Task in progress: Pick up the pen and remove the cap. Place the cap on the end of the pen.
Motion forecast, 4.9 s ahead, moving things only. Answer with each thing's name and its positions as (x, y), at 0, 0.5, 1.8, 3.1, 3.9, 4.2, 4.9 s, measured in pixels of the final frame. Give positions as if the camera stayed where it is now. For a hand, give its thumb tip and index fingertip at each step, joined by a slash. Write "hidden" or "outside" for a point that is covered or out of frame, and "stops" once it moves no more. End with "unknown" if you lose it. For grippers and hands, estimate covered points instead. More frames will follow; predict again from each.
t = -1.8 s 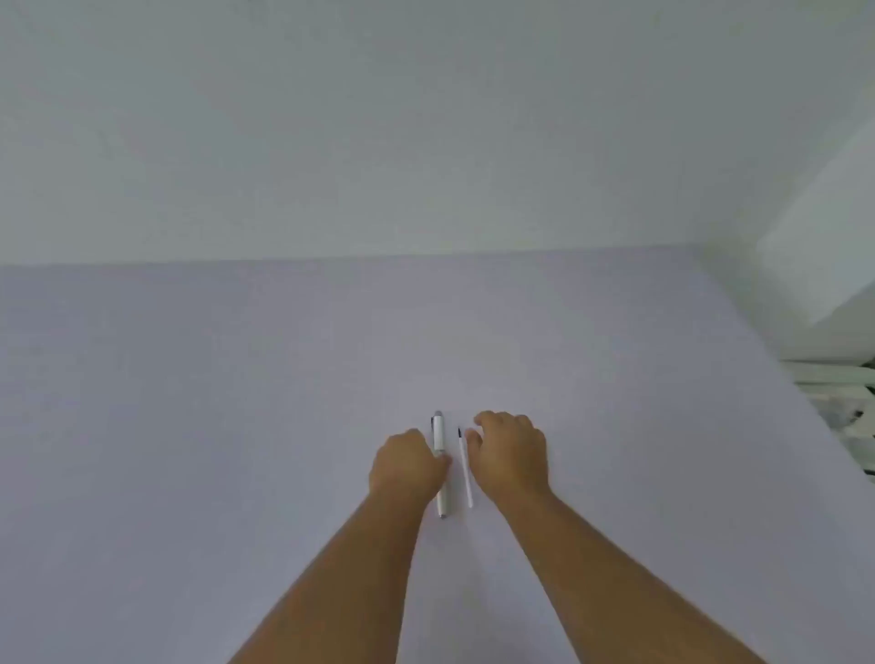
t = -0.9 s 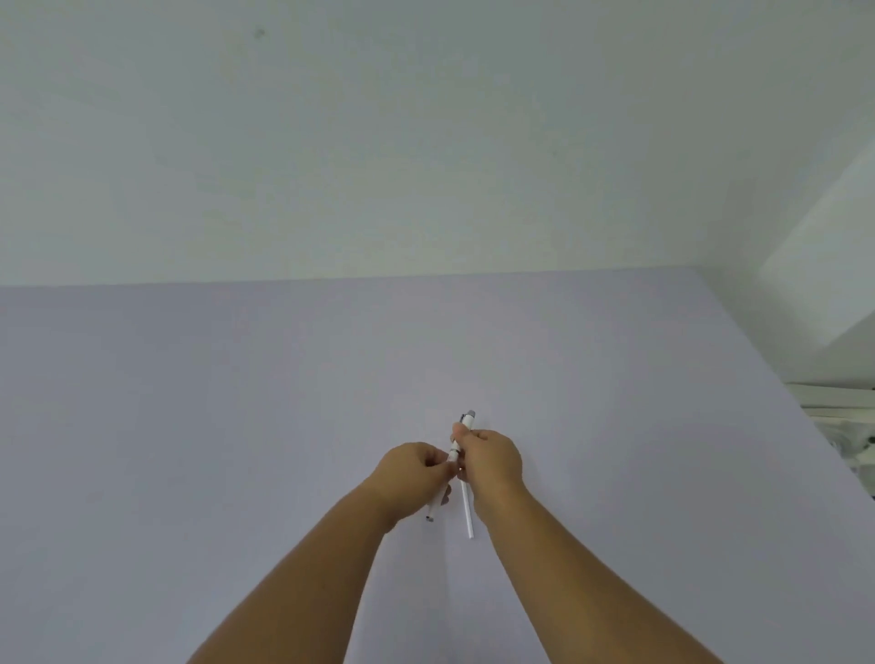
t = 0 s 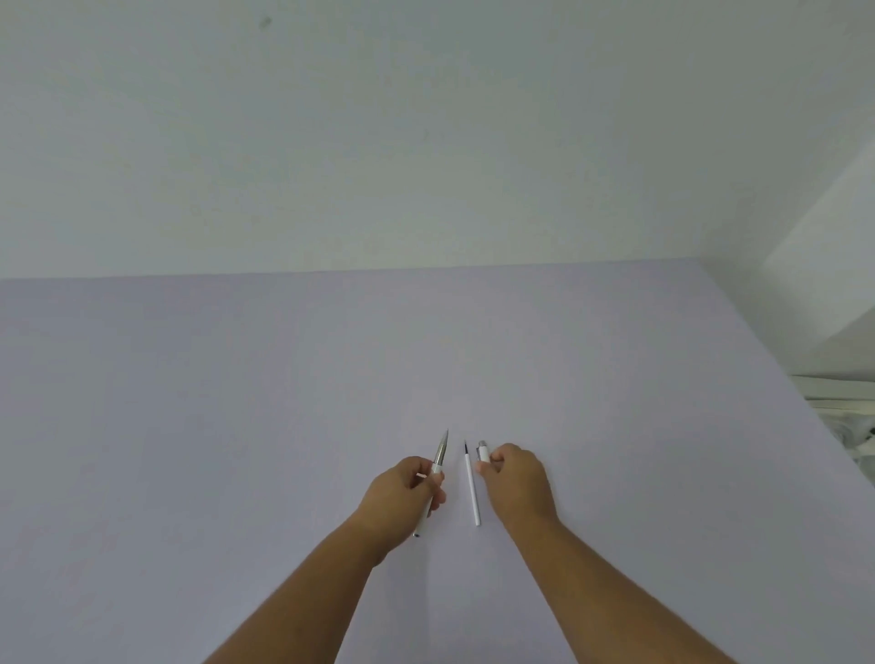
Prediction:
white pen barrel: (428, 501) (440, 453) (437, 458) (441, 451) (433, 470) (437, 476) (445, 470)
silver pen grip cone: (442, 449) (456, 430) (455, 437) (476, 413) (502, 461) (497, 463) (497, 471)
translucent refill with dark ink: hidden hidden hidden (459, 436) (448, 447) (452, 452) (507, 424)
left hand: (436, 467)/(441, 478) (434, 452)/(452, 469) (431, 452)/(447, 471) (439, 444)/(454, 460) (427, 467)/(445, 460) (431, 471)/(448, 465) (440, 464)/(453, 462)
right hand: (482, 457)/(491, 468) (444, 433)/(442, 445) (455, 433)/(443, 422) (473, 416)/(459, 398) (516, 471)/(507, 468) (505, 466)/(501, 465) (510, 411)/(502, 417)

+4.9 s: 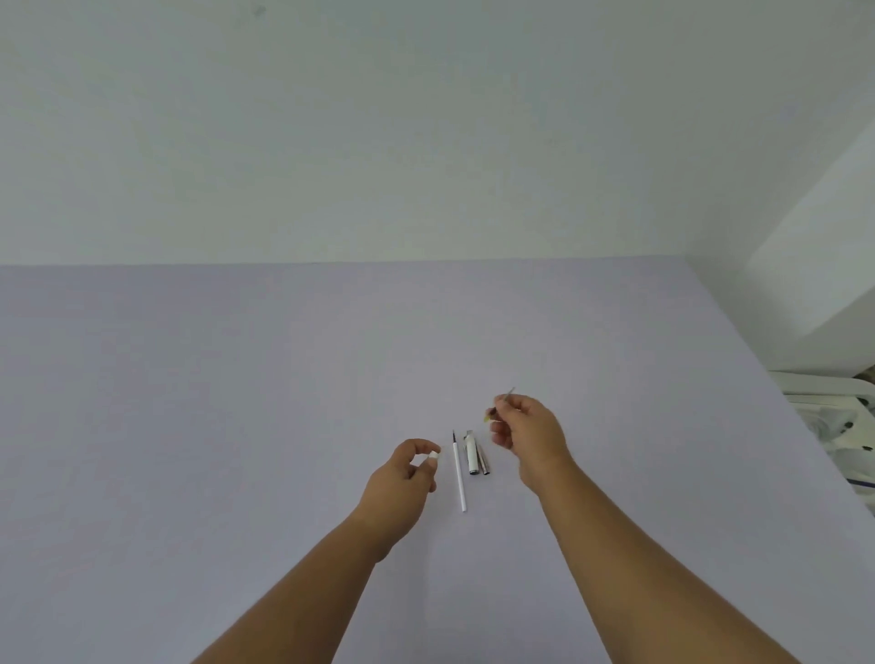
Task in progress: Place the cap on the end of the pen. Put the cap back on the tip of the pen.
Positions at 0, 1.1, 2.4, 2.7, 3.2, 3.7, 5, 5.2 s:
white pen barrel: (432, 457) (415, 461) (431, 477) (437, 471) (431, 464) (429, 471) (435, 472) (435, 468)
white ink refill with black tip: (458, 472) (458, 472) (456, 438) (449, 452) (440, 438) (440, 443) hidden hidden
silver pen grip cone: (483, 459) hidden hidden hidden (484, 460) (485, 418) (452, 433) (449, 434)
translucent refill with dark ink: (494, 413) (490, 434) hidden hidden (515, 497) (515, 497) hidden hidden
left hand: (428, 451)/(441, 450) (411, 457)/(423, 461) (434, 473)/(441, 475) (441, 466)/(447, 465) (436, 462)/(439, 440) (434, 467)/(442, 449) (442, 465)/(438, 459) (438, 468)/(434, 465)
right hand: (497, 401)/(489, 407) (468, 455)/(481, 472) (449, 452)/(447, 459) (452, 430)/(450, 441) (503, 448)/(500, 460) (487, 424)/(487, 431) (449, 435)/(441, 425) (437, 438)/(441, 439)

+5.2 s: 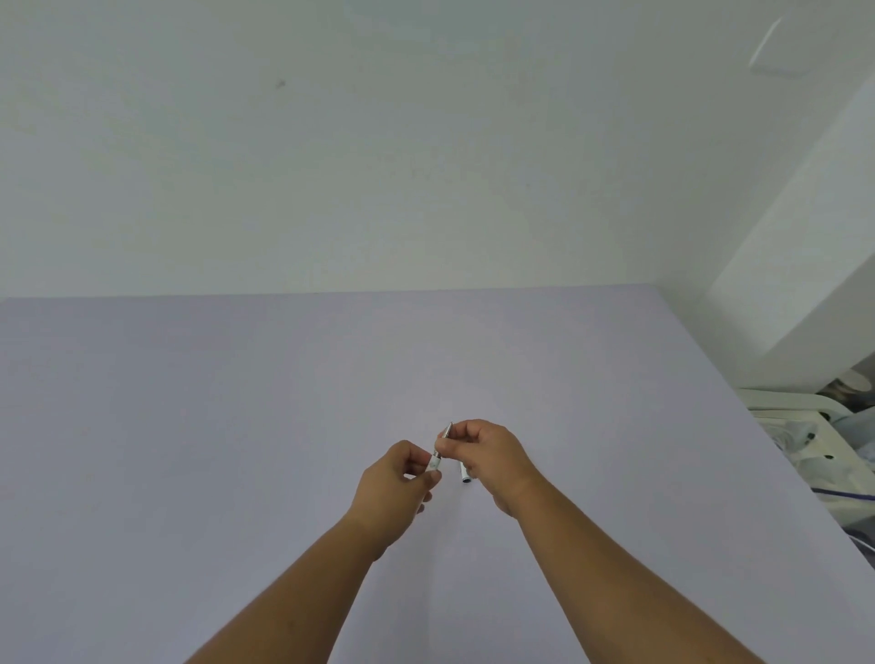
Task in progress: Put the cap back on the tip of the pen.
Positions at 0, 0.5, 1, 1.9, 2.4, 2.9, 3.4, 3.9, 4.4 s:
right hand: (434, 441)/(437, 441) (426, 439)/(458, 455) (438, 434)/(437, 446) (435, 429)/(458, 445) (435, 432)/(463, 449) (430, 430)/(445, 441) (433, 429)/(437, 441) (434, 432)/(444, 450) (440, 424)/(440, 442)

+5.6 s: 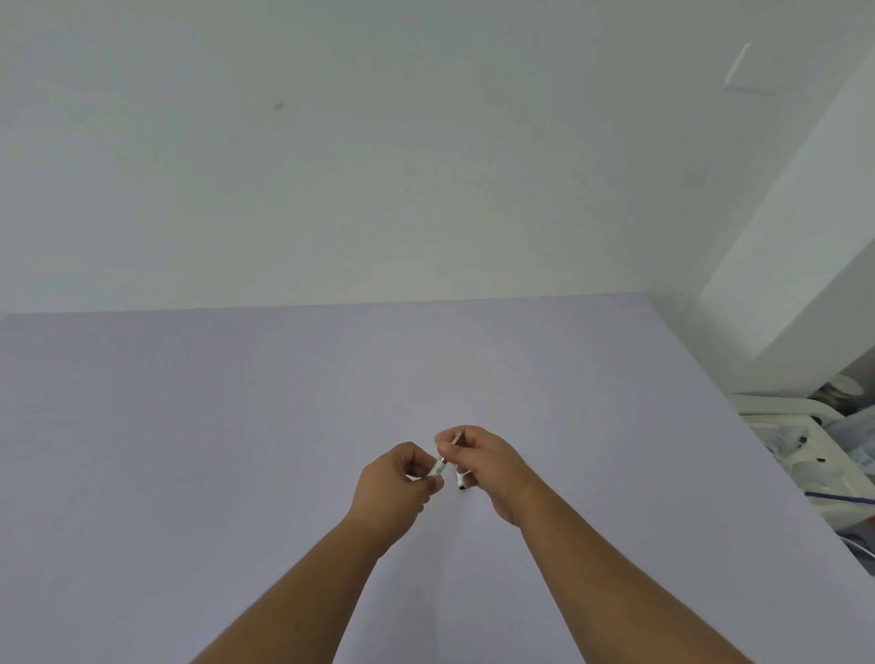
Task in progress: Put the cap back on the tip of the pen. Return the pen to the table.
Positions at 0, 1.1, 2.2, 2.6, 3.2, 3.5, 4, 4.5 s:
white pen barrel: (436, 471) (424, 490) (430, 496) (435, 500) (434, 497) (433, 493) (436, 500) (439, 491)
white pen cap with clip: (461, 478) (461, 478) (451, 406) (447, 428) (450, 433) (446, 431) (435, 447) (437, 444)
translucent refill with dark ink: hidden (493, 484) (493, 484) (493, 484) (493, 484) (493, 484) (484, 467) (459, 465)
right hand: (437, 442)/(437, 450) (467, 417)/(463, 424) (449, 401)/(447, 406) (442, 422)/(442, 426) (442, 426)/(443, 431) (448, 420)/(449, 423) (496, 475)/(495, 474) (466, 477)/(462, 477)

